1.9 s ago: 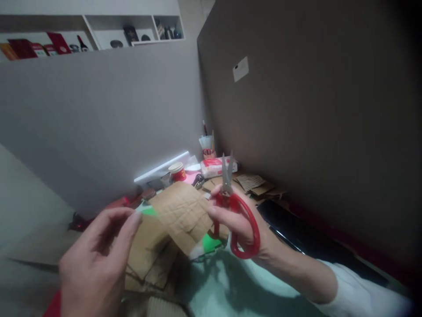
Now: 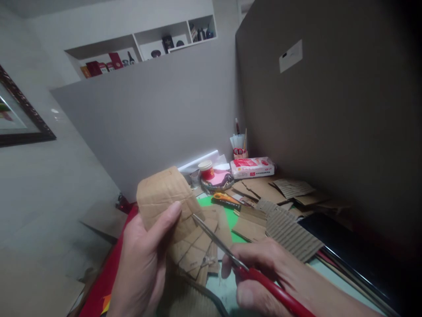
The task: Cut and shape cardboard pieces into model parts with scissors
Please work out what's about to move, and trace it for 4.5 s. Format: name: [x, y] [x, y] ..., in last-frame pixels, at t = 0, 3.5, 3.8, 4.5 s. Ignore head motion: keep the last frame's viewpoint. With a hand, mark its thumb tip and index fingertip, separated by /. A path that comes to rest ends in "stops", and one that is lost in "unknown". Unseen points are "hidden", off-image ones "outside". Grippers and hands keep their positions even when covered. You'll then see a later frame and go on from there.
creased brown cardboard piece with flap: [169, 208] [167, 203] [184, 212] [179, 210]
left hand: [185, 200]/[180, 188] [200, 209]/[180, 194] [194, 200]/[185, 189] [189, 205]/[180, 188]

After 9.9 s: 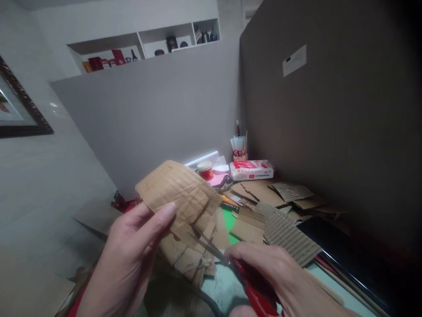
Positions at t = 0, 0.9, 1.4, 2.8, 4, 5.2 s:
red-handled scissors: [237, 269] [239, 274] [238, 269] [247, 271] [253, 268] [257, 269]
creased brown cardboard piece with flap: [179, 195] [177, 192] [172, 189] [184, 208] [198, 202] [198, 198]
left hand: [179, 204]/[172, 218] [180, 204]/[171, 230] [187, 207]/[179, 235] [182, 197]/[180, 215] [209, 221]/[199, 192] [208, 212]/[192, 193]
right hand: [239, 301]/[238, 289] [223, 278]/[228, 262] [233, 270]/[231, 253] [225, 291]/[236, 297] [225, 282]/[235, 284] [247, 271]/[239, 283]

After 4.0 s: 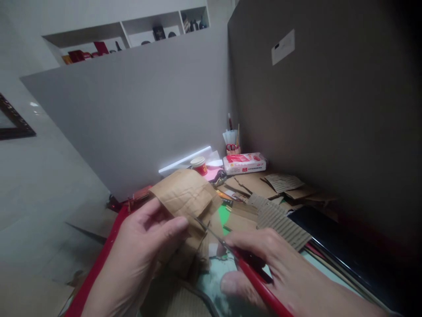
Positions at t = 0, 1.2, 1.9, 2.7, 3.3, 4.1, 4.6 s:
red-handled scissors: [243, 262] [247, 263] [248, 262] [259, 246] [266, 207] [267, 218] [277, 208]
creased brown cardboard piece with flap: [186, 199] [184, 195] [190, 194] [174, 200] [229, 215] [228, 222] [226, 219]
left hand: [197, 218]/[187, 188] [195, 209]/[179, 190] [198, 206]/[188, 199] [167, 197]/[168, 191] [236, 244]/[208, 190] unknown
right hand: [214, 279]/[225, 280] [237, 265]/[229, 278] [228, 266]/[233, 282] [239, 241]/[231, 235] [233, 215]/[245, 217] [229, 234]/[239, 219] [235, 222]/[246, 199]

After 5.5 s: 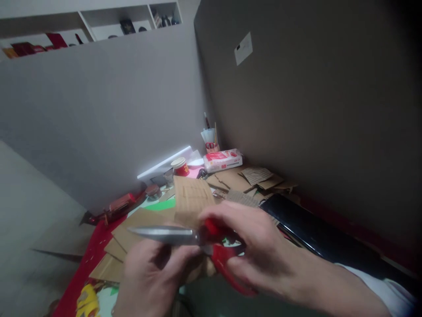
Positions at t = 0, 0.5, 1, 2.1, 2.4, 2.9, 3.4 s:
red-handled scissors: [208, 243] [216, 228] [226, 219] [219, 269] [221, 268] [223, 265] [223, 269]
creased brown cardboard piece with flap: [194, 216] [195, 238] [193, 246] [131, 227] [137, 222] [145, 219] [144, 210]
left hand: [200, 235]/[200, 242] [197, 233]/[195, 258] [175, 218]/[188, 218] [101, 210]/[106, 191] [114, 211]/[114, 190] [120, 210]/[137, 199] [137, 238]/[143, 207]
right hand: [229, 253]/[209, 245] [202, 251]/[200, 228] [193, 253]/[202, 211] [232, 310]/[208, 270] [229, 313]/[212, 274] [222, 307]/[209, 266] [222, 307]/[209, 271]

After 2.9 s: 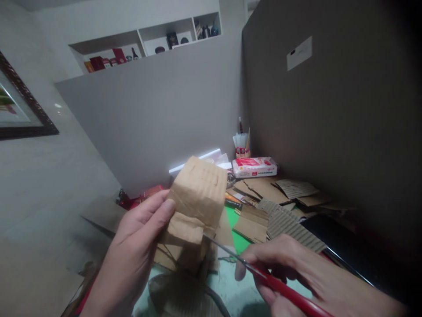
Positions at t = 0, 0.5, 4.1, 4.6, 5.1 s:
red-handled scissors: [258, 273] [261, 277] hidden [252, 253] [282, 214]
creased brown cardboard piece with flap: [195, 208] [199, 200] [200, 192] [202, 198] [240, 212]
left hand: [179, 196]/[186, 190] [197, 222]/[195, 197] [187, 196]/[175, 176] [179, 194]/[179, 192] [231, 215]/[226, 217]

